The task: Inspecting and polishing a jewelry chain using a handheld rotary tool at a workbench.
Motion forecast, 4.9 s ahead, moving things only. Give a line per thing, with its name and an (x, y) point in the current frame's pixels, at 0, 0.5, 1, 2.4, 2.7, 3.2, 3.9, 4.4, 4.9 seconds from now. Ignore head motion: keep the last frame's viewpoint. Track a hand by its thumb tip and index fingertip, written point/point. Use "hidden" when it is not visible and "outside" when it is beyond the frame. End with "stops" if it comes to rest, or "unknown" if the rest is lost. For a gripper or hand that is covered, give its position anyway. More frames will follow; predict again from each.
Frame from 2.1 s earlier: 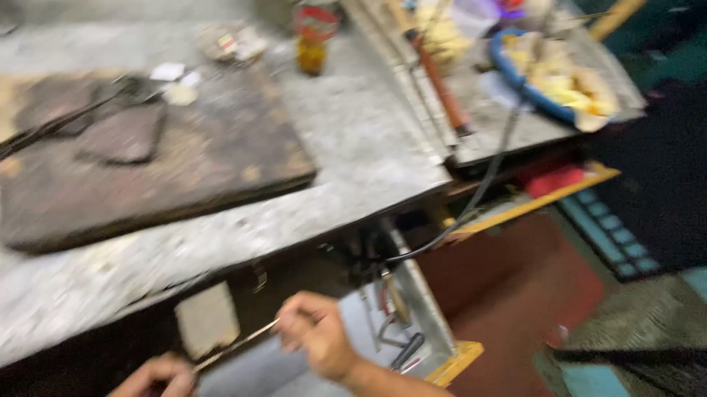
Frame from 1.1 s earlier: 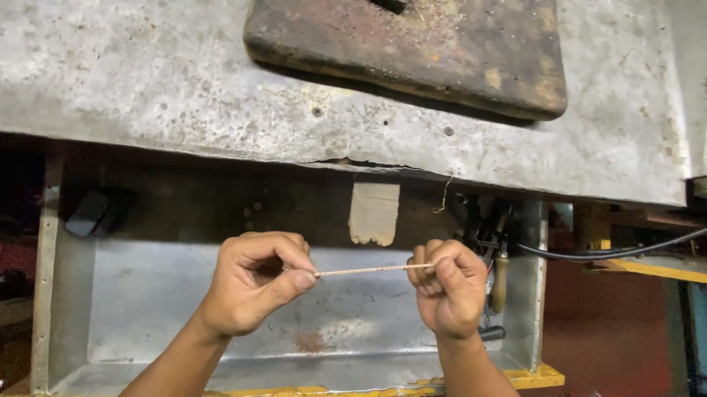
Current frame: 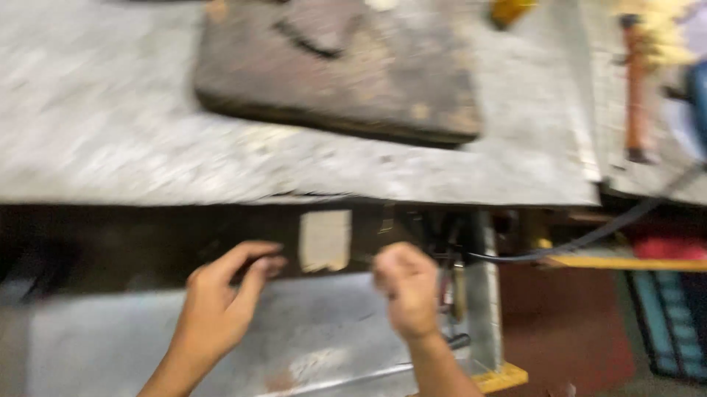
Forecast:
thin twisted gold chain: (272, 262) (285, 268) (299, 274) (326, 285) (330, 288) (338, 297) stops
right hand: (381, 261)/(380, 272) (324, 279)/(318, 283) (337, 278)/(334, 280) (427, 263)/(419, 287) (431, 263)/(425, 287) (439, 266)/(430, 285) (439, 261)/(429, 283) (441, 257)/(430, 283) (444, 257)/(431, 285)

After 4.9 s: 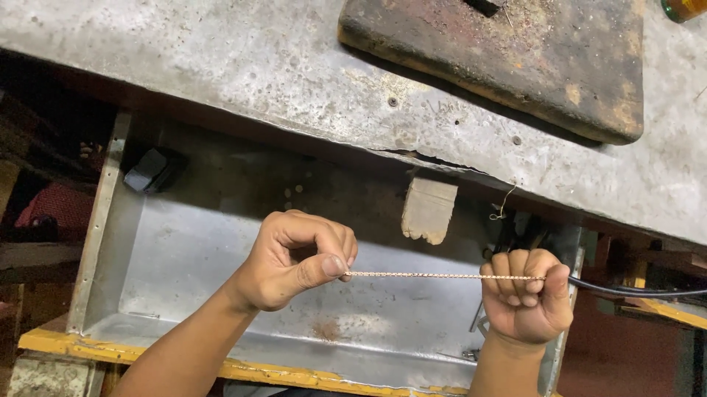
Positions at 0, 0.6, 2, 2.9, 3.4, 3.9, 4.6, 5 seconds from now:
thin twisted gold chain: (443, 276) (441, 275) (382, 251) (390, 247) hidden hidden (401, 259) (402, 262)
left hand: (344, 263)/(337, 282) (343, 262)/(326, 282) (398, 258)/(392, 253) (395, 254)/(396, 246) (398, 255)/(402, 253) (391, 255)/(399, 251) (396, 257)/(396, 262) (399, 262)/(403, 270)
right hand: (558, 266)/(532, 292) (565, 265)/(534, 295) (396, 245)/(386, 252) (393, 242)/(385, 247) (405, 243)/(402, 248) (409, 228)/(409, 240) (408, 260)/(414, 250) (398, 271)/(409, 262)

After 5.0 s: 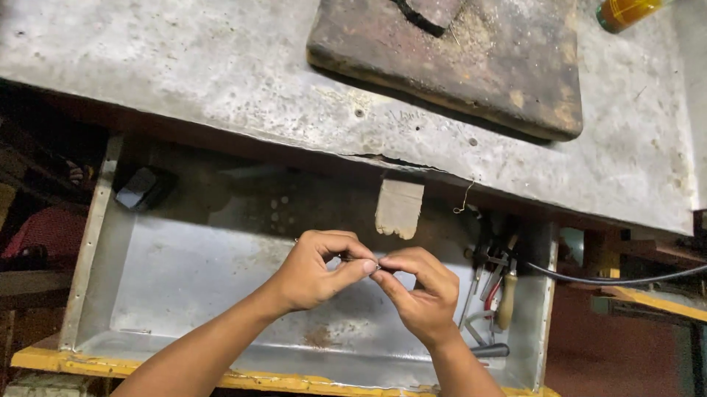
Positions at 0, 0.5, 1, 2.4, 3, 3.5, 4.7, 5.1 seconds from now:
thin twisted gold chain: (376, 264) (376, 268) (380, 269) (382, 263) (368, 259) stops
left hand: (372, 264)/(377, 271) (371, 269)/(377, 275) (368, 271)/(371, 278) (353, 253)/(351, 266) (341, 232)/(342, 244) stops
right hand: (373, 273)/(382, 263) (382, 271)/(385, 268) (396, 270)/(398, 270) (414, 269)/(415, 271) (400, 278)/(398, 282) (387, 286)/(387, 289) (393, 282)/(393, 288) (394, 284)/(393, 287)

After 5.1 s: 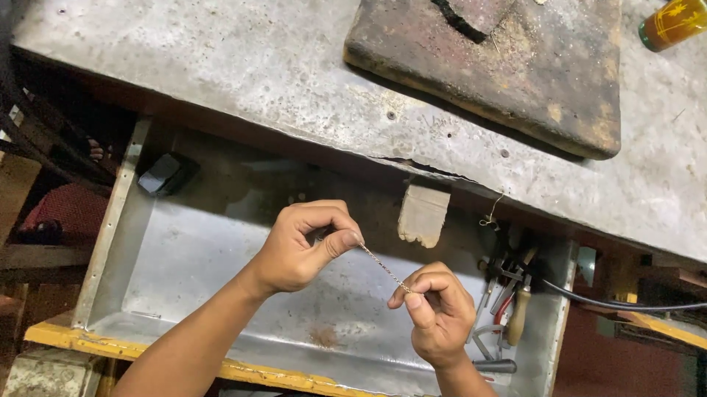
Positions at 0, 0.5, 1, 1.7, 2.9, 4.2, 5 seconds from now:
thin twisted gold chain: (383, 267) (384, 267) (393, 278) (386, 277) (496, 220) (490, 222) hidden
left hand: (358, 234)/(359, 248) (361, 239)/(362, 248) (379, 273)/(373, 266) (391, 285)/(394, 279) (488, 209)/(486, 225) (484, 213)/(482, 226) (327, 174)/(314, 205)
right hand: (412, 291)/(410, 294) (413, 290)/(413, 293) (420, 285)/(416, 287) (405, 281)/(399, 286) (431, 261)/(421, 284) (429, 265)/(420, 285) (425, 263)/(419, 288)

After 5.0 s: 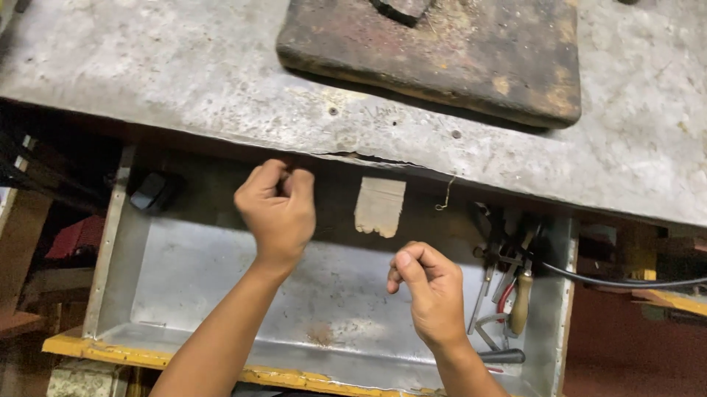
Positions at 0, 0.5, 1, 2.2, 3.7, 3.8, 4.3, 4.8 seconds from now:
left hand: (293, 174)/(280, 206) (299, 178)/(277, 205) (295, 177)/(288, 208) (298, 178)/(274, 200) (306, 187)/(309, 191) (306, 187)/(309, 193) (287, 179)/(285, 208) (316, 169)/(317, 184)

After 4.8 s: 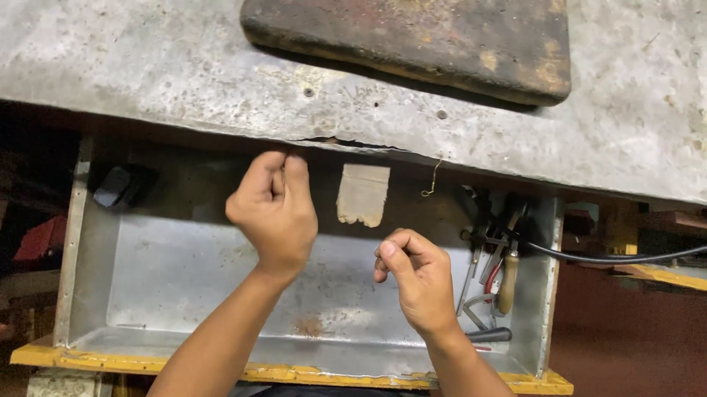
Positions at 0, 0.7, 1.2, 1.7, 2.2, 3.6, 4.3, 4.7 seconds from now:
thin twisted gold chain: hidden (425, 194) (430, 194) (430, 194) (430, 194) (418, 195) (410, 189) (408, 189)
left hand: (292, 159)/(293, 176) (418, 182)/(426, 188) (425, 185)/(432, 189) (423, 186)/(431, 190) (422, 189)/(433, 189) (393, 189)/(410, 195) (397, 191)/(402, 193) (394, 193)/(408, 187)
right hand: (384, 242)/(382, 265) (392, 241)/(387, 260) (389, 244)/(386, 264) (387, 245)/(384, 267) (386, 247)/(383, 266) (430, 196)/(432, 185) (420, 188)/(421, 186) (418, 186)/(421, 187)

